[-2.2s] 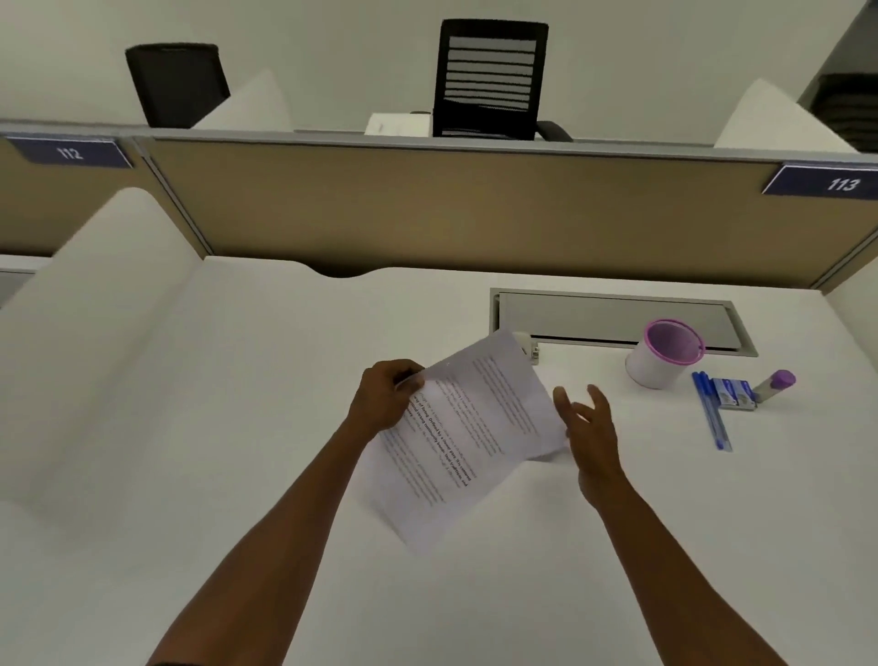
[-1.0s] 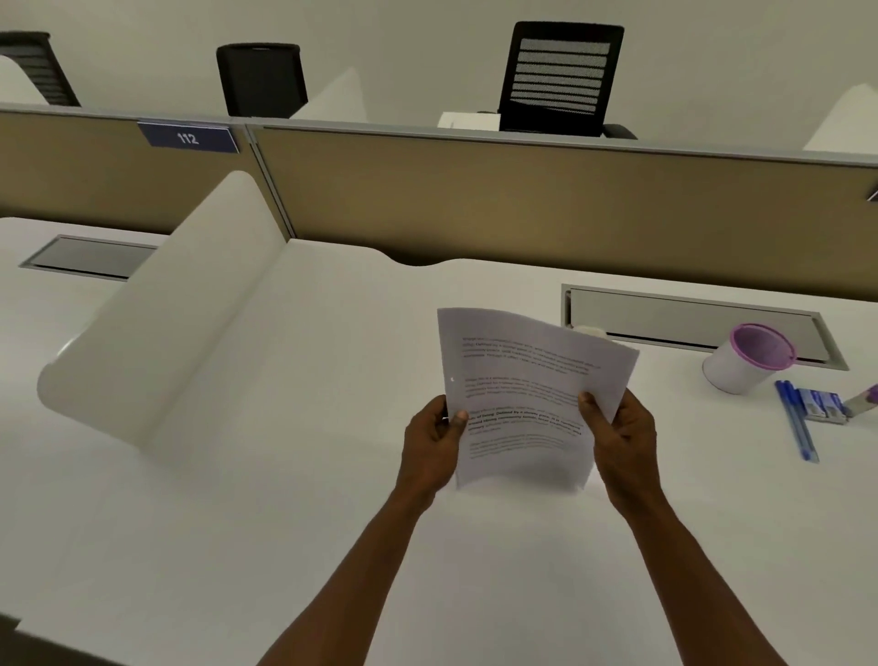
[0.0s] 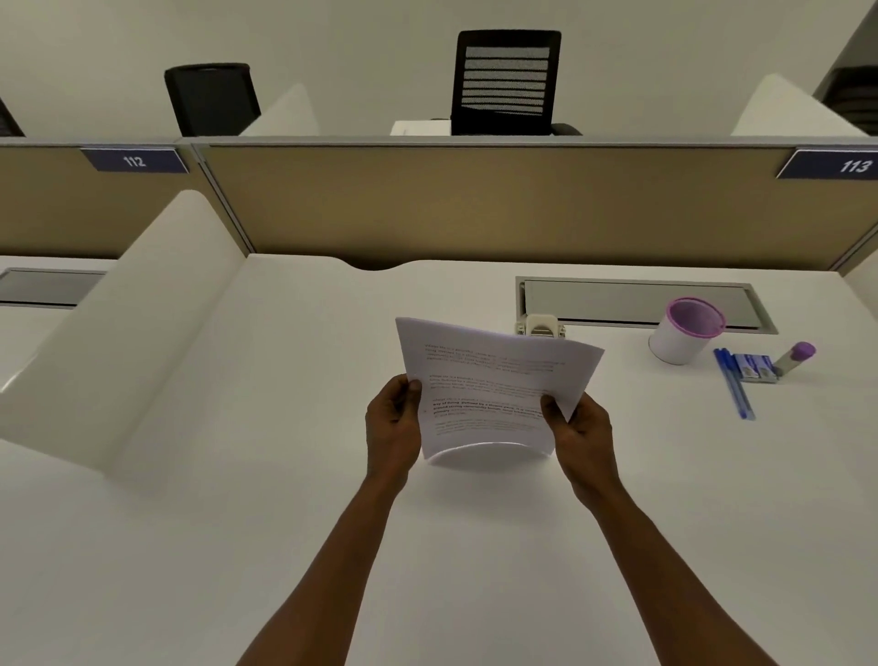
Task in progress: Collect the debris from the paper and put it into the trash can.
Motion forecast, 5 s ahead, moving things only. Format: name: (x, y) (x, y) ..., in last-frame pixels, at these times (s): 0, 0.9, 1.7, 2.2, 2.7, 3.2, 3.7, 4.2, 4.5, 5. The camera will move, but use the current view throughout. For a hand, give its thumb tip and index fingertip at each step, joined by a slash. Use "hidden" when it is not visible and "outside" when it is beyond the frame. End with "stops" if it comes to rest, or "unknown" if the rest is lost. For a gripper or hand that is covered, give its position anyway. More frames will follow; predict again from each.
stack of printed paper sheets: (491, 389) (487, 387) (488, 389) (491, 392) (493, 356) (510, 334) (520, 348) (506, 340) (484, 298) (412, 348)
left hand: (415, 381)/(433, 384) (411, 381)/(430, 387) (411, 386)/(429, 393) (414, 389)/(432, 394) (405, 360)/(424, 364) (426, 353)/(449, 353) (435, 362)/(459, 364) (428, 356)/(452, 357) (404, 316)/(426, 316) (353, 347)/(368, 349)
right hand: (546, 396)/(540, 379) (543, 402)/(537, 385) (545, 408)/(540, 391) (545, 409)/(539, 394) (553, 372)/(546, 358) (565, 358)/(555, 345) (570, 373)/(563, 362) (561, 361)/(554, 350) (540, 316)/(540, 304) (458, 352)/(454, 345)

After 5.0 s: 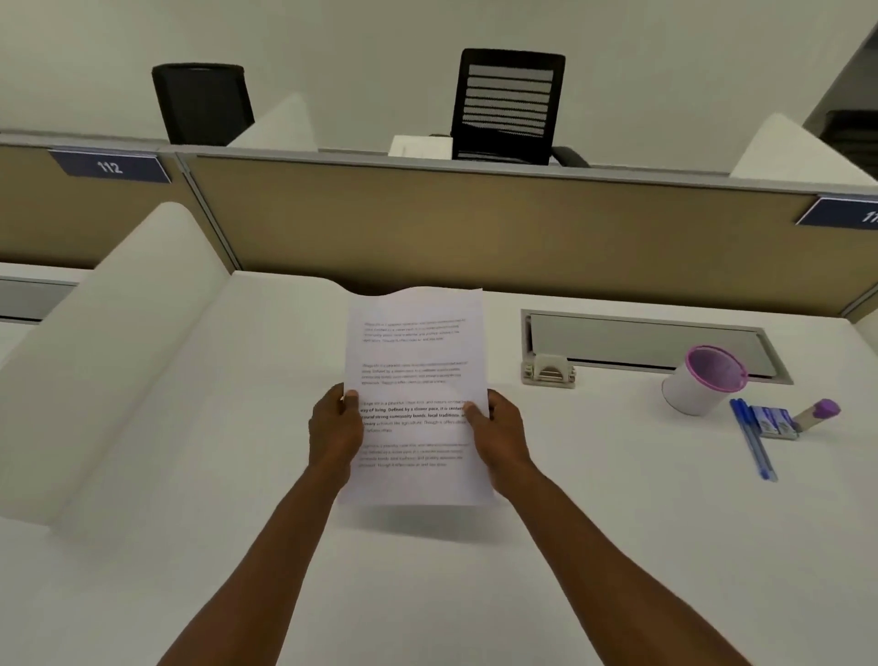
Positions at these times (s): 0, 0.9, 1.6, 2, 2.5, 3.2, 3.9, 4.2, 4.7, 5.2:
stack of printed paper sheets: (416, 395) (437, 353) stops
pinch of tiny paper punch scraps: (493, 502) (493, 502) (493, 502) (493, 502) (493, 502) (493, 502) (493, 502) (493, 502) (506, 520) (503, 529)
left hand: (349, 391)/(365, 393) (385, 351)/(383, 342) (391, 354)/(384, 337) (399, 353)/(383, 339) (420, 362)/(400, 335) (453, 497)/(441, 456) (453, 505)/(442, 462) stops
right hand: (467, 402)/(462, 395) (480, 352)/(491, 345) (472, 363)/(491, 363) (478, 362)/(494, 360) (503, 386)/(519, 368) (547, 493)/(554, 459) (505, 504)/(508, 464) (491, 545)/(502, 490) (523, 541)/(517, 503) (490, 549)/(498, 501)

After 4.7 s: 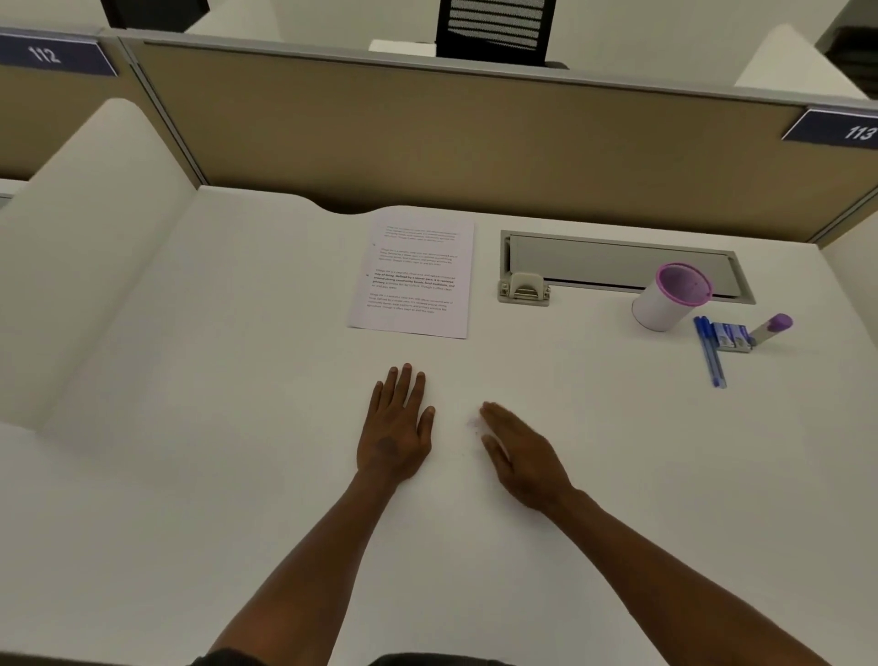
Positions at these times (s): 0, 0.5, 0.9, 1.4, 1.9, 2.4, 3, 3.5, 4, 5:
pinch of tiny paper punch scraps: (476, 422) (473, 428) (470, 433) (466, 434) (472, 433) (467, 433) (461, 436) (465, 432) (458, 432) (529, 397)
left hand: (426, 408)/(417, 372) (426, 408)/(417, 372) (426, 407)/(417, 371) (426, 408)/(416, 371) (425, 407)/(416, 372) (426, 407)/(415, 372) (426, 408)/(415, 371) (426, 407)/(415, 372) (427, 408)/(416, 372) (450, 400)/(438, 363)
right hand: (490, 436)/(486, 405) (459, 444)/(469, 404) (490, 438)/(496, 406) (459, 441)/(465, 402) (473, 450)/(482, 420) (470, 445)/(473, 422) (470, 449)/(462, 429) (480, 440)/(468, 432) (477, 436)/(466, 439) (531, 398)/(532, 389)

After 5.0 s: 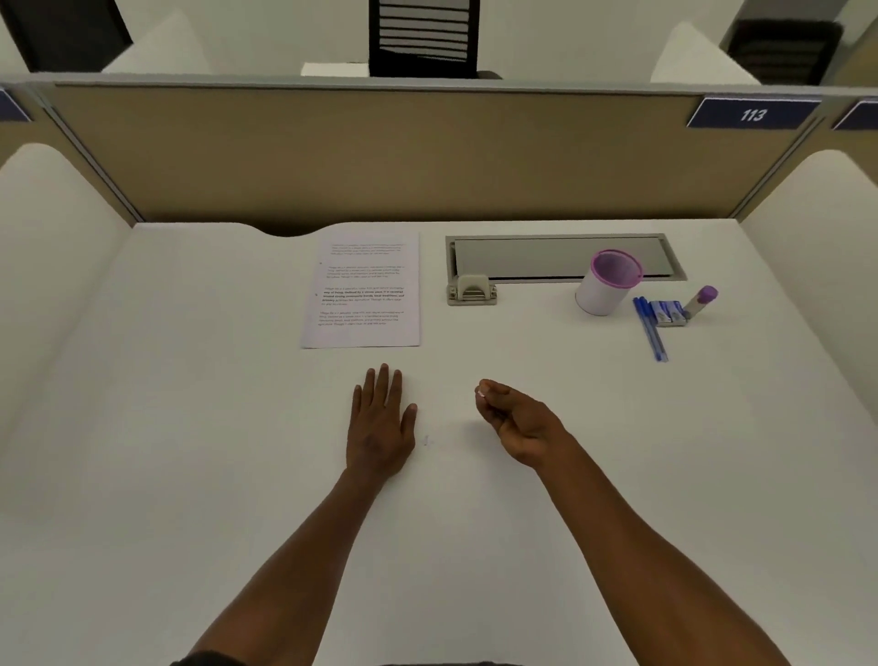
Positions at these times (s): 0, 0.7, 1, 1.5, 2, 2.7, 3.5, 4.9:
pinch of tiny paper punch scraps: (480, 394) (624, 253) (614, 263) (611, 264) (612, 257) (615, 257) hidden hidden
right hand: (483, 395)/(482, 386) (628, 248)/(634, 252) (616, 258)/(618, 255) (615, 254)/(618, 254) (614, 248)/(618, 251) (616, 251)/(616, 246) (607, 246)/(605, 251) (451, 464)/(443, 430)

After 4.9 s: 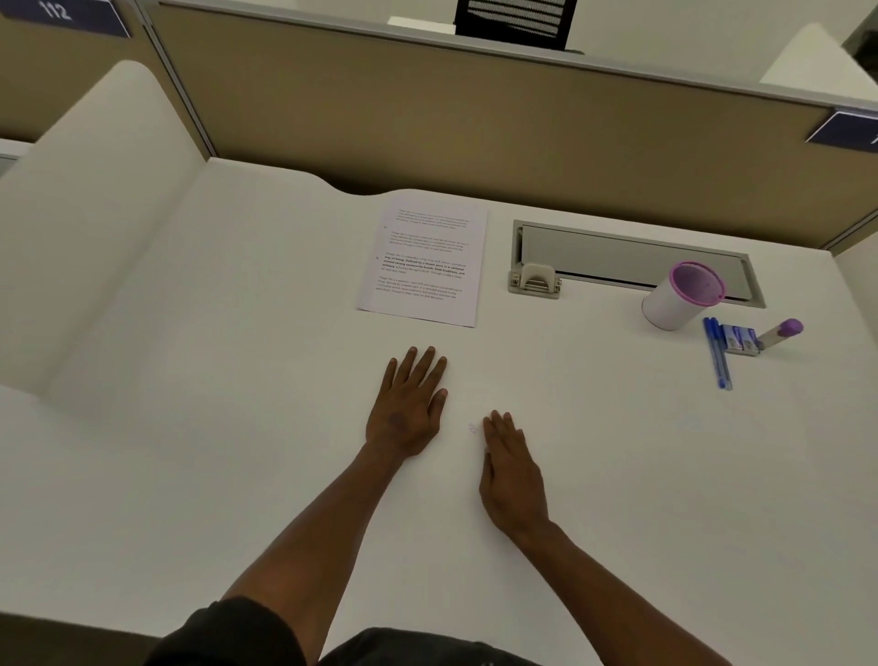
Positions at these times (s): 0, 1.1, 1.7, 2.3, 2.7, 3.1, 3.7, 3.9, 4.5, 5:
pinch of tiny paper punch scraps: (476, 428) (462, 435) (462, 434) (477, 423) (568, 373) (722, 266) (701, 272) (701, 275) hidden hidden
right hand: (492, 452)/(489, 417) (465, 450)/(467, 429) (478, 434)/(466, 435) (476, 426)/(479, 416) (571, 381)/(569, 371) (721, 269)/(725, 263) (710, 264)/(705, 262) (708, 264)/(708, 264) (700, 274)/(701, 271) (704, 265)/(704, 264)

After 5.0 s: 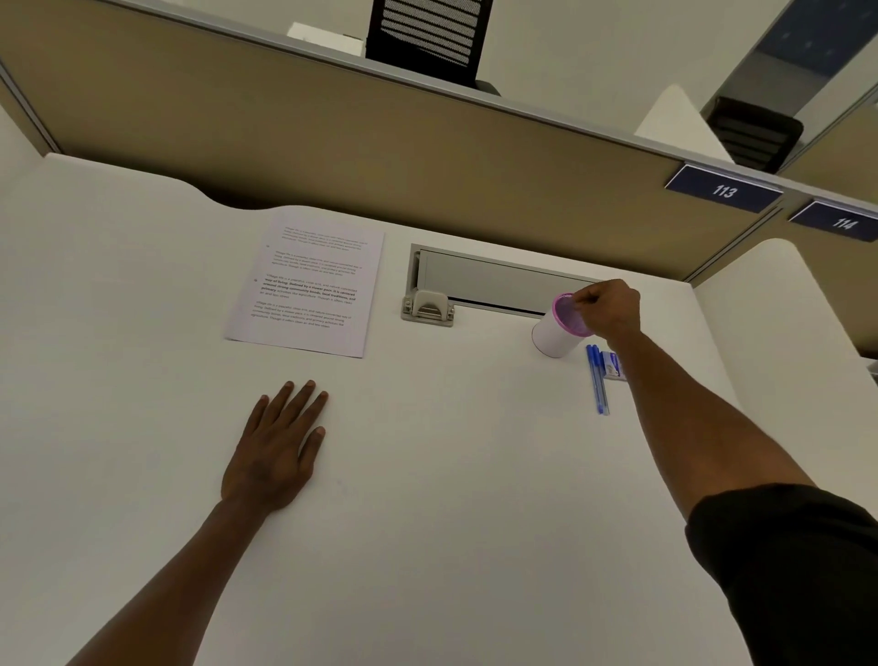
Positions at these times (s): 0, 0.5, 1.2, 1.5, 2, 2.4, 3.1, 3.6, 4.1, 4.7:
pinch of tiny paper punch scraps: hidden hidden hidden (356, 479) (360, 500) (346, 490) (326, 485) (365, 466) (534, 360) (575, 308)
right hand: (580, 298)/(580, 296) (583, 294)/(584, 294) (345, 491)/(328, 468) (381, 483)/(360, 471) (358, 505)/(358, 491) (350, 494)/(346, 479) (344, 490)/(339, 493) (367, 471)/(365, 461) (536, 367)/(536, 360) (577, 301)/(583, 302)

